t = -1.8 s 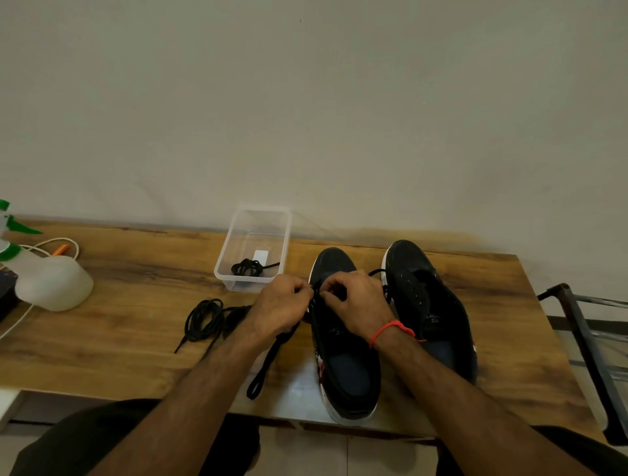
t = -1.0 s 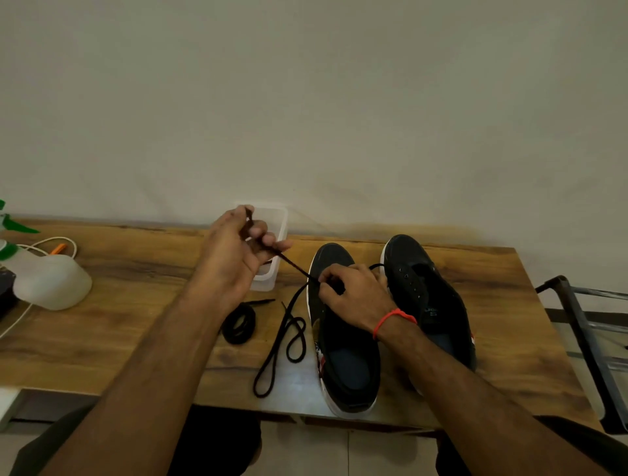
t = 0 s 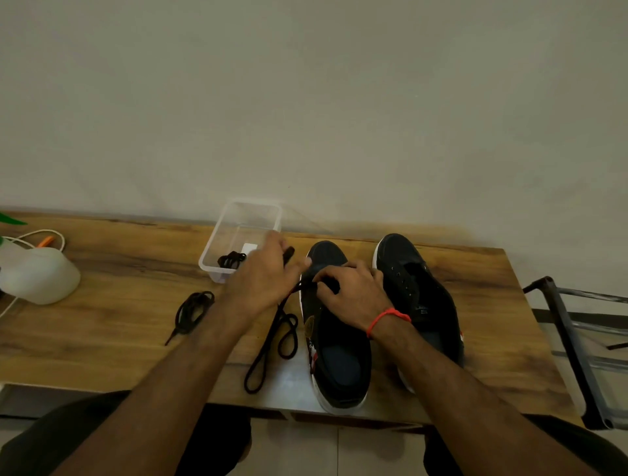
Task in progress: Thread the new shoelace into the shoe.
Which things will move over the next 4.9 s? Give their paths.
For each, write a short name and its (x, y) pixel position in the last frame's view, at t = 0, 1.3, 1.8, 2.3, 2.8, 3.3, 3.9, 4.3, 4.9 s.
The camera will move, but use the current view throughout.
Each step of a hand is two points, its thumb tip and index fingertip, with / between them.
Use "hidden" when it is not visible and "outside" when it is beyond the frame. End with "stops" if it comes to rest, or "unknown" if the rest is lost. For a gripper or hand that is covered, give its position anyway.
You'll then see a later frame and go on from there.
long black flat shoelace: (281, 312) (277, 322) (285, 349) (297, 310) (280, 313) (281, 317) (317, 251) (310, 268) (293, 260)
left hand: (307, 253)/(289, 252) (304, 267)/(294, 282) (310, 293)/(312, 284) (296, 226)/(305, 220) (244, 198)/(255, 200) (314, 247)/(317, 249) (262, 206)/(273, 192) (208, 162)/(228, 147) (341, 288)/(349, 281)
right hand: (319, 280)/(313, 275) (320, 284)/(315, 278) (324, 288)/(319, 286) (309, 281)/(314, 256) (364, 247)/(357, 250) (318, 262)/(311, 268) (370, 232)/(361, 233) (352, 265)/(358, 255) (353, 290)/(360, 299)

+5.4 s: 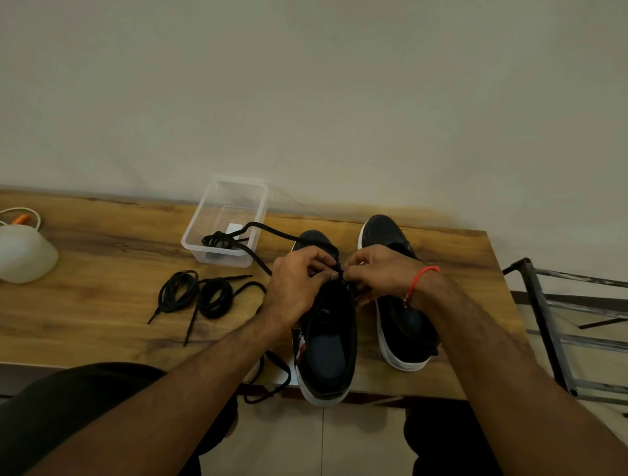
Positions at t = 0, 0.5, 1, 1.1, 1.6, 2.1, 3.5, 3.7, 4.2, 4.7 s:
long black flat shoelace: (282, 235) (281, 234) (283, 233) (283, 233) (286, 235) (345, 273) (342, 272) (343, 273) (320, 275) (321, 272)
left hand: (335, 274)/(333, 262) (333, 272)/(333, 253) (331, 273)/(329, 259) (333, 273)/(332, 261) (339, 272)/(339, 260) (333, 282)/(304, 217) (331, 285)/(305, 239) (330, 285)/(304, 241) (313, 266)/(306, 263) (307, 278)/(304, 279)
right hand: (343, 272)/(339, 278) (344, 274)/(343, 276) (347, 275)/(343, 273) (346, 276)/(342, 274) (345, 271)/(343, 278) (377, 211)/(375, 213) (346, 271)/(348, 269) (362, 259)/(370, 263) (343, 277)/(340, 267) (344, 268)/(346, 272)

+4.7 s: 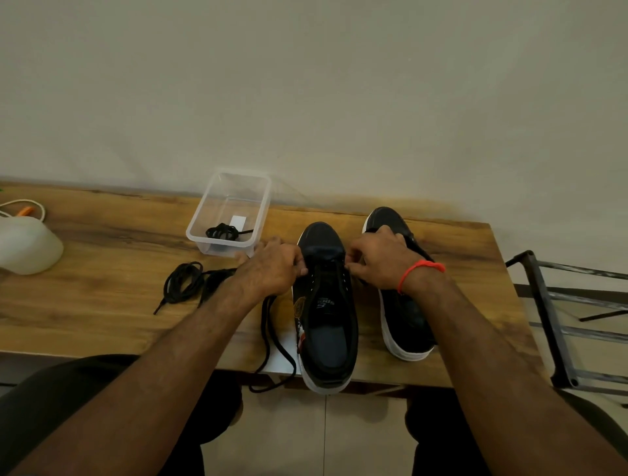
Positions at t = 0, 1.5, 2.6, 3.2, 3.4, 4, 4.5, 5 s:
long black flat shoelace: (322, 263) (326, 263) (449, 175) outside (470, 153) (372, 301) (338, 277) (370, 294)
left hand: (309, 269)/(306, 270) (309, 250)/(302, 253) outside unknown
right hand: (344, 259)/(347, 263) (399, 232)/(368, 223) outside unknown

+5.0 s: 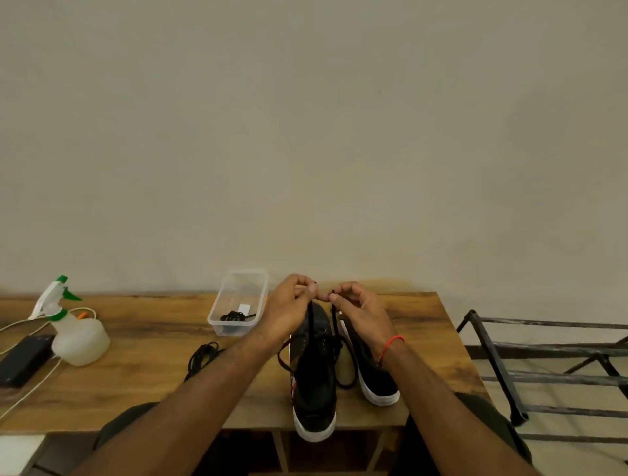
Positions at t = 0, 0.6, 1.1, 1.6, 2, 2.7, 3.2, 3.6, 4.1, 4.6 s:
long black flat shoelace: (332, 339) (320, 220) (324, 201) (323, 202) (322, 203) (322, 201) (324, 256) (300, 342) (307, 333) (303, 335)
black sneaker with white sole: (313, 371) (313, 371) (313, 371) (313, 371) (313, 371) (313, 371) (313, 371) (313, 371) (313, 371) (303, 352)
left hand: (315, 283)/(318, 285) outside outside outside outside outside (284, 19)/(282, 22) (246, 160)/(244, 163) (288, 322)/(290, 331) (305, 335)/(301, 344)
right hand: (331, 296)/(332, 296) outside/(319, 0) outside outside outside outside (357, 27)/(357, 27) (343, 176)/(338, 176) (323, 312)/(319, 314) (307, 329)/(302, 333)

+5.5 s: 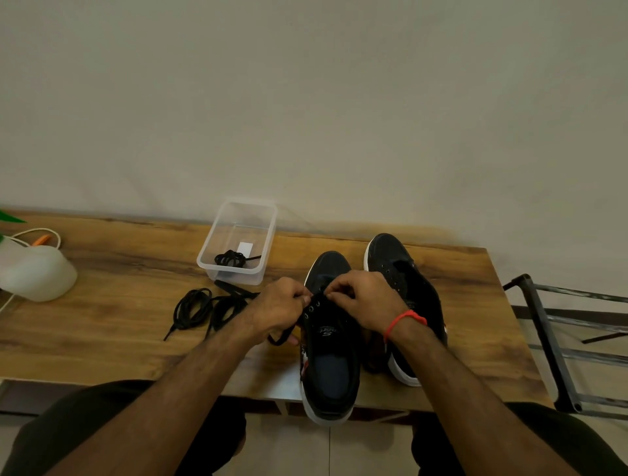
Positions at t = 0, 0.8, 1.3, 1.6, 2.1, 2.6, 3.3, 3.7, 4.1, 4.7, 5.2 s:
long black flat shoelace: (306, 306) (300, 314) (285, 289) (295, 293) (308, 296) (288, 296) (294, 289) (293, 302) (325, 281) stops
left hand: (308, 295)/(316, 303) (312, 294)/(319, 303) (249, 234)/(258, 237) (278, 230)/(284, 235) (314, 298)/(306, 310) (250, 203)/(254, 229) (257, 231)/(263, 260) (290, 309)/(261, 313) (305, 277)/(315, 269) (306, 282)/(320, 271) (307, 283)/(320, 273)
right hand: (328, 293)/(324, 293) (323, 304)/(323, 287) (328, 291)/(317, 291) (315, 293)/(314, 294) (322, 296)/(315, 294) (323, 298)/(316, 297) (321, 300)/(315, 295) (351, 266)/(341, 261) (354, 286)/(345, 274) (358, 284)/(347, 276) (362, 280)/(355, 280)

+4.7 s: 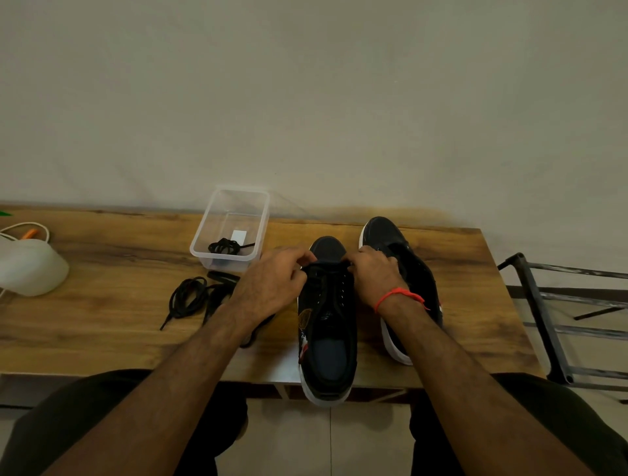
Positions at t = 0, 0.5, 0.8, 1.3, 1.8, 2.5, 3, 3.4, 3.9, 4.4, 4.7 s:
long black flat shoelace: (322, 267) (323, 268) (323, 261) (326, 273) (338, 286) (345, 274) (341, 279) (353, 284) (358, 274) (345, 268) (351, 280)
left hand: (300, 267)/(314, 256) (302, 268)/(315, 257) (316, 245)/(321, 227) (322, 272)/(324, 264) (339, 288)/(340, 281) (339, 294)/(332, 268) (326, 290)/(315, 259) (326, 288)/(313, 261) (326, 289)/(312, 263) (326, 292)/(309, 262) (325, 283)/(314, 275)
right hand: (353, 267)/(342, 260) (357, 263)/(350, 264) (329, 250)/(326, 246) (326, 294)/(343, 278) (354, 285)/(348, 296) (361, 262)/(358, 269) (348, 293)/(347, 290) (378, 239)/(371, 227) (421, 214)/(424, 220) (362, 275)/(372, 276) (362, 278)/(363, 269)

